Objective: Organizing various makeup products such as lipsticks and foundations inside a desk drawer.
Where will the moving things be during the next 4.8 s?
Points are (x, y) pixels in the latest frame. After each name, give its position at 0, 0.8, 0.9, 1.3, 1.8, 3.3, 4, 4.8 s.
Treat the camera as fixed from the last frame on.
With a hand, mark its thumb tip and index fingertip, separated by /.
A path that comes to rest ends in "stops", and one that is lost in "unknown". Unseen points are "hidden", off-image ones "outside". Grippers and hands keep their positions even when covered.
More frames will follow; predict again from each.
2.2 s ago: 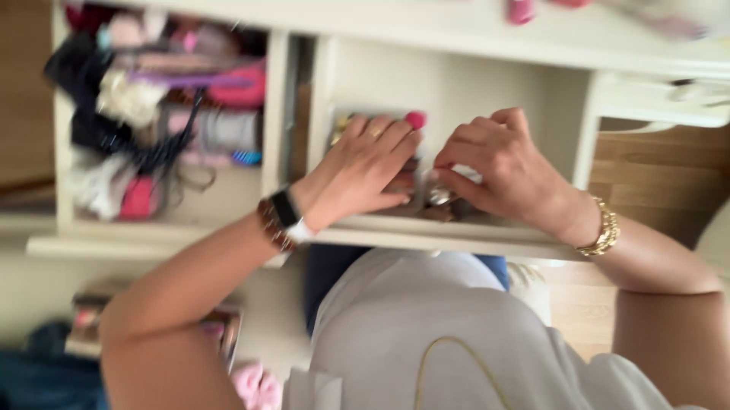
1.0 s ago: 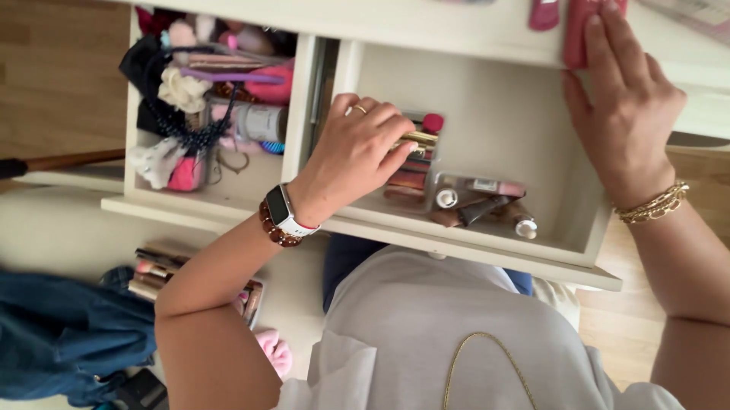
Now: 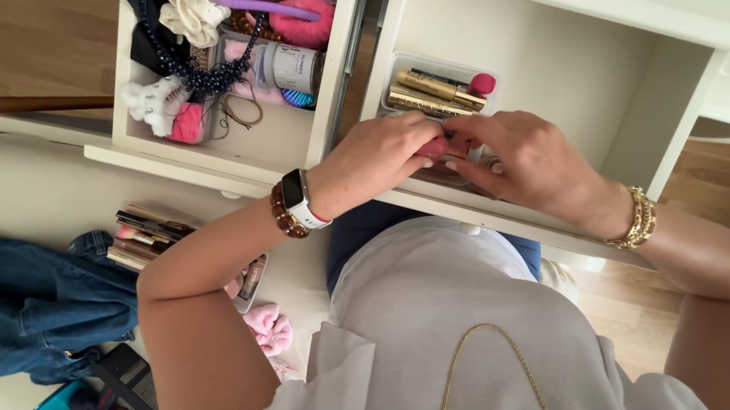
pink rectangular blush compact: (432, 147) hidden hidden hidden (404, 143) hidden hidden (509, 123)
left hand: (433, 162)/(433, 143) (401, 156)/(402, 158) (399, 155)/(400, 157) (387, 141)/(386, 141) (381, 130)/(378, 131) (436, 144)/(441, 135) (585, 139)/(571, 126) outside
right hand: (454, 163)/(453, 125) (450, 171)/(457, 159) (450, 171)/(459, 160) (444, 171)/(453, 162) (428, 171)/(434, 160) (538, 131)/(539, 126) outside outside

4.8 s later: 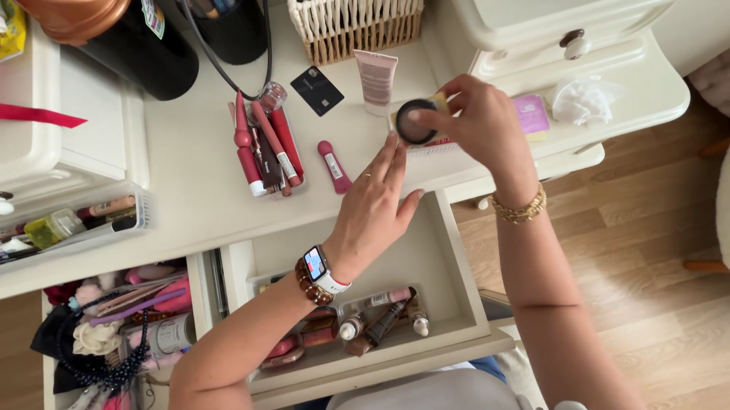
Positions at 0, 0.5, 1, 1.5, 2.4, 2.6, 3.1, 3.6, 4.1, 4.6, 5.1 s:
round black powder compact: (416, 121) (432, 166) (346, 249) (335, 314) (335, 341) (326, 346) (337, 333) (348, 322) (323, 342) (294, 352) (266, 366)
small yellow makeup palette: (433, 110) (405, 164) (309, 258) (277, 334) (308, 324) (300, 320) (313, 329) (322, 317) (329, 307) stops
small white and pink makeup palette: (431, 140) (381, 168) (280, 260) (249, 326) (260, 344) (252, 372) (266, 360) (276, 348) (255, 363) (243, 365) (232, 360)
left hand: (418, 190)/(397, 147) (407, 190)/(398, 145) (291, 269)/(307, 253) (258, 342)/(266, 320) (259, 368)/(255, 339) (244, 375)/(237, 362) (253, 372)/(247, 359) (269, 364)/(258, 354) (250, 374)/(234, 374) (238, 374)/(221, 377) (227, 371)/(212, 374)
right hand: (415, 117)/(448, 102) (449, 156)/(446, 132) (358, 240)/(353, 231) (312, 296)/(317, 293) (292, 329)/(287, 310) (289, 336)/(283, 321) (300, 337)/(302, 328) (313, 310)/(326, 303) (322, 341)/(308, 323) (300, 356)/(282, 341) (306, 364)/(265, 377)

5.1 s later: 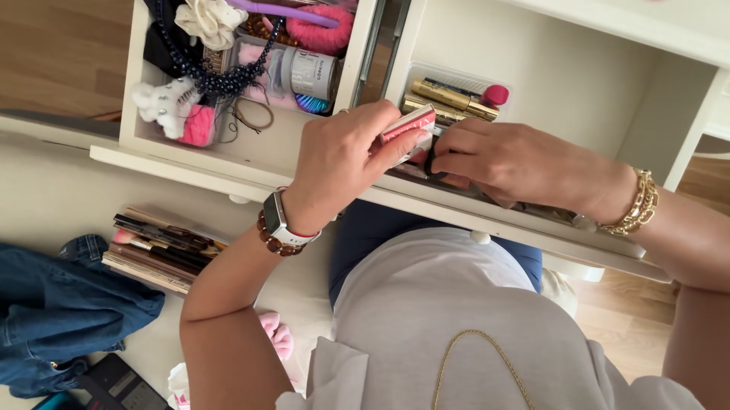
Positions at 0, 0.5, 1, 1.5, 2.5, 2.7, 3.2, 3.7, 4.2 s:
round black powder compact: (432, 159) (435, 161) (437, 163) (467, 153) (514, 137) (514, 149) (465, 173) (454, 170) (457, 172)
small white and pink makeup palette: (408, 130) (412, 136) (414, 128) (441, 136) hidden hidden (473, 139) stops
left hand: (420, 135)/(391, 131) (425, 142)/(392, 136) (425, 137)/(395, 132) (444, 150)/(423, 136) (456, 164)/(457, 151) (457, 169)/(473, 129) (460, 154)/(486, 115) (428, 169)/(478, 112) (437, 179)/(477, 118)
right hand: (484, 181)/(436, 169) (464, 183)/(423, 164) (459, 174)/(439, 149) (483, 168)/(489, 148) (534, 149)/(551, 121) (526, 166)/(537, 142) (483, 186)/(486, 169) (468, 183)/(486, 180) (480, 182)/(486, 166)

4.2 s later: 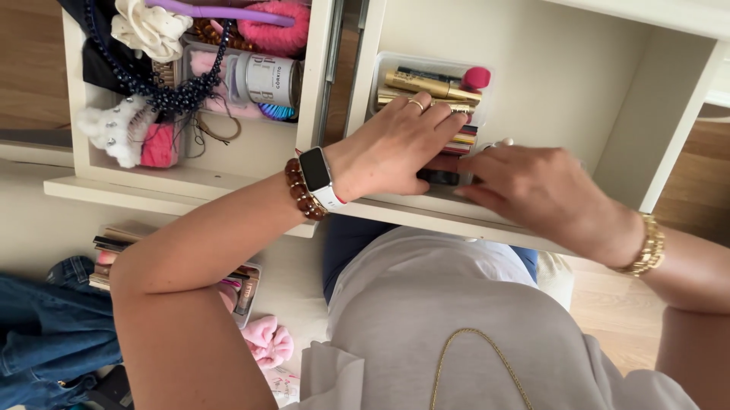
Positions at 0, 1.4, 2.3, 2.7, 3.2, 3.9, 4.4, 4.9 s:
round black powder compact: (441, 177) (442, 182) (477, 175) (478, 166) (470, 168) (465, 165) (465, 168) (467, 161)
left hand: (423, 180)/(460, 114) (427, 184)/(453, 119) (424, 155)/(442, 140) (419, 141)/(429, 131) (418, 151)/(430, 133) (419, 136)/(425, 127) (416, 140)/(421, 118) (475, 133)/(492, 101)
right hand: (466, 187)/(472, 169) (461, 196)/(459, 171) (522, 180)/(485, 160) (524, 164)/(485, 147) (480, 186)/(484, 150) (467, 182)/(475, 141) (460, 186)/(465, 134) (568, 154)/(588, 86)

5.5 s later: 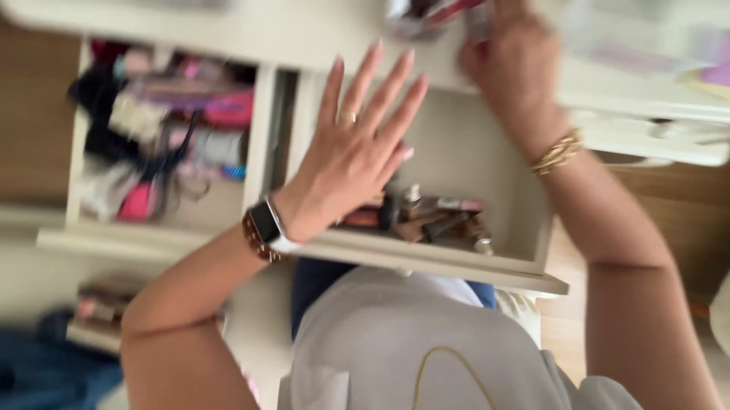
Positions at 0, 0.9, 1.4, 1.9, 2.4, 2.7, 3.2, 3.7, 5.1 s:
pink cosmetic tube with barcode label: (479, 27) (467, 38) (474, 36) stops
red cosmetic tube with black cap: hidden (637, 50) (646, 44) (626, 65) outside (568, 93) (336, 182) hidden hidden
clear plastic organizer tray: (622, 34) (622, 34) (622, 34) (629, 65) (592, 35) (597, 14) (484, 56) (484, 56) (268, 237)
left hand: (409, 156)/(419, 84) (393, 194)/(397, 136) (555, 66)/(593, 29) (545, 87)/(562, 75) (530, 63)/(538, 57) (509, 59)/(528, 19) (309, 163)/(306, 150) (316, 193)/(317, 185) (282, 259)/(219, 262)
right hand: (480, 51)/(494, 26) (477, 59)/(485, 21) (636, 74)/(647, 56) (624, 76)/(630, 59) (678, 18)/(701, 3) (585, 87)/(627, 44) (349, 187)/(346, 168) (342, 204)/(336, 192) (290, 256)/(282, 246)

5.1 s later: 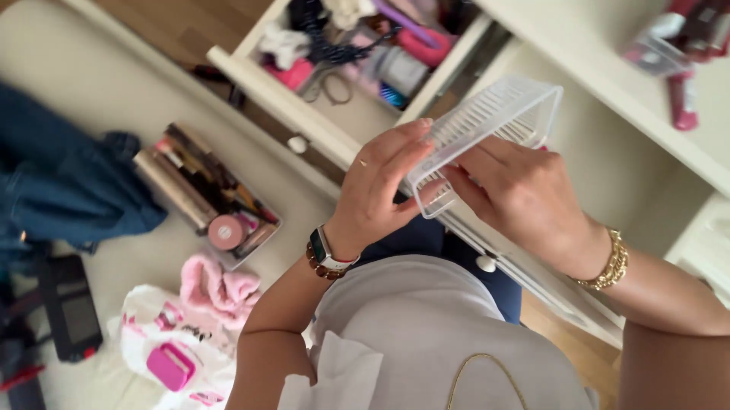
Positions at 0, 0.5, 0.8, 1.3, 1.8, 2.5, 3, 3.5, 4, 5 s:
clear plastic organizer tray: (485, 142) (348, 178) (239, 275) outside outside outside outside (573, 327) (634, 187) (602, 186)
left hand: (440, 179)/(427, 141) (351, 224)/(306, 191) (285, 300)/(218, 303) outside outside outside outside/(272, 400) (518, 337)/(531, 268) (552, 232)/(559, 153) (544, 221)/(543, 159)
right hand: (454, 179)/(456, 165) (378, 204)/(386, 194) (278, 301)/(267, 293) outside outside outside outside/(313, 358) (565, 361)/(616, 307) (623, 230)/(673, 187) (629, 200)/(628, 186)

